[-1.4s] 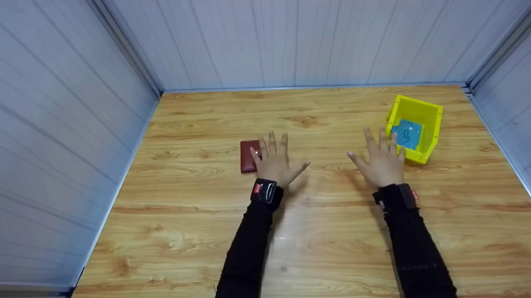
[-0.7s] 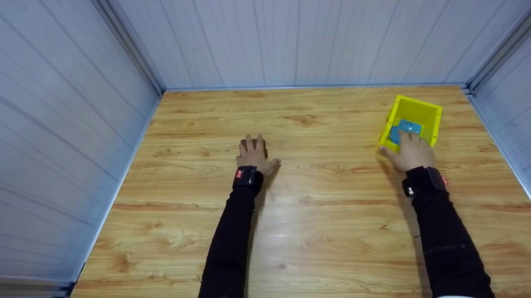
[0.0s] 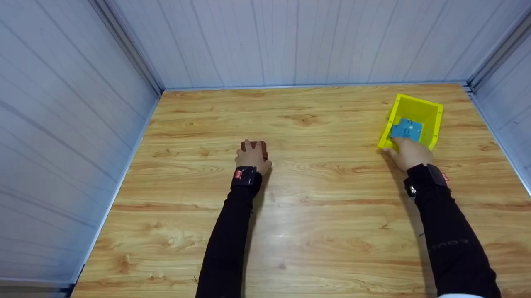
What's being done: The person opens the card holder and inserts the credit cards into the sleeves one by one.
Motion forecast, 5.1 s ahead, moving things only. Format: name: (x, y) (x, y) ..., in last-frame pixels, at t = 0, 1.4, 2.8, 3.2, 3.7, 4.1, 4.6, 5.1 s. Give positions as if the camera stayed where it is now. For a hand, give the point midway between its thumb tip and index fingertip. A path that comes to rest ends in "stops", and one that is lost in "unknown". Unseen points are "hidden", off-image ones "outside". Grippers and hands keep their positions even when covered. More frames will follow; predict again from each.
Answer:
red card holder: (255, 152) (282, 170) (299, 177) stops
yellow plastic bin: (412, 127) (399, 136) (389, 143) stops
left hand: (261, 149) (288, 169) (304, 176) (298, 172) (296, 178) stops
right hand: (384, 143) (372, 155) (365, 164) (361, 152) (332, 153) (313, 168) (301, 177) (299, 178)

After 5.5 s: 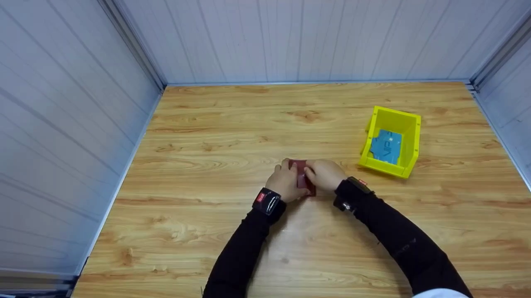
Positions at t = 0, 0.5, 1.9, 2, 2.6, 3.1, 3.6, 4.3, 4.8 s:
left hand: (299, 176) (299, 176) (304, 172) (297, 169) (278, 171) stops
right hand: (306, 170) (331, 175) (330, 176) (331, 176) (337, 177) (338, 176) (359, 147) (379, 134) (378, 150)

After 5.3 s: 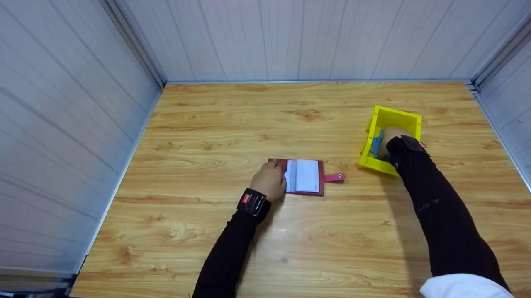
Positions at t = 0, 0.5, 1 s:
right hand: (381, 153) (383, 145) (387, 136)

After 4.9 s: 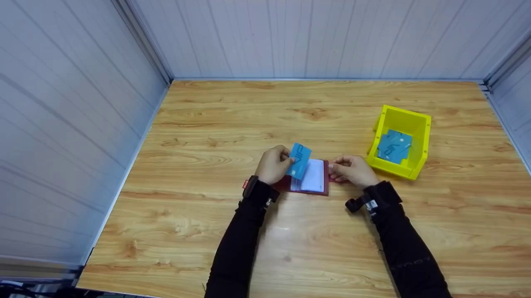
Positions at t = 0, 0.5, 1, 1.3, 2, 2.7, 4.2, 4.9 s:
blue VIP card: (299, 161) (292, 166) (293, 170) (295, 171) (294, 169) (300, 174) (310, 176) (311, 175)
left hand: (290, 156) (285, 155) (287, 158) (289, 159) (288, 158) (292, 164) (302, 163) (299, 173)

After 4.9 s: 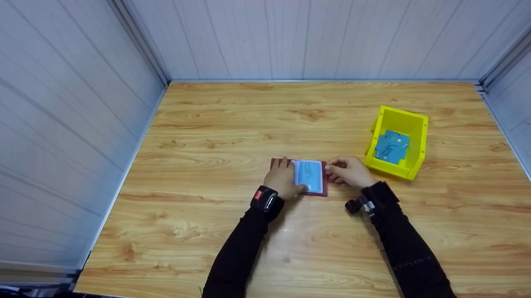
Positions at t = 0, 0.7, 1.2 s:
right hand: (325, 165) (379, 111) (393, 120)

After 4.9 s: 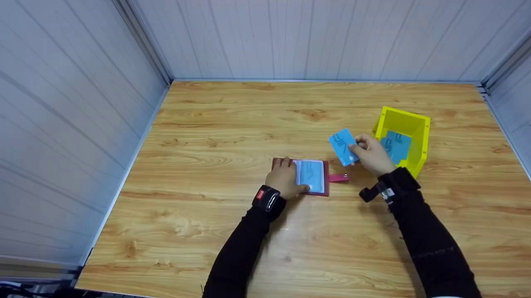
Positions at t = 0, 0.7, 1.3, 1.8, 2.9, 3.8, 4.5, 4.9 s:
blue VIP card: (311, 176) (311, 176) (317, 173) (316, 173) (286, 174) stops
blue VIP card: (344, 147) (337, 164) (340, 165) (340, 165) (341, 164) (310, 176) stops
left hand: (298, 174) (299, 173) (314, 171) (311, 172) (276, 167) (276, 161) stops
right hand: (348, 144) (340, 161) (342, 162) (342, 162) (342, 161) (314, 171) stops

